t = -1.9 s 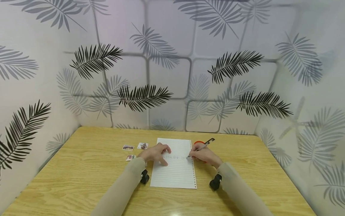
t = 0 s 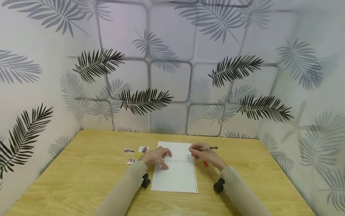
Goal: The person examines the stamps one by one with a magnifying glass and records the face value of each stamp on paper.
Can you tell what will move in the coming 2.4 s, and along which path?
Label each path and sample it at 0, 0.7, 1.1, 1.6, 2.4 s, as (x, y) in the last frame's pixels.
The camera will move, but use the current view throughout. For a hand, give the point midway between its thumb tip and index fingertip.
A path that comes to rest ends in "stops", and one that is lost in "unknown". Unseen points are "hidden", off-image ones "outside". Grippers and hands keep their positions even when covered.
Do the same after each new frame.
black and grey pen: (203, 148) (204, 156) (206, 159) (213, 163) (219, 164)
right hand: (190, 147) (196, 141) (198, 144) (206, 147) (210, 150)

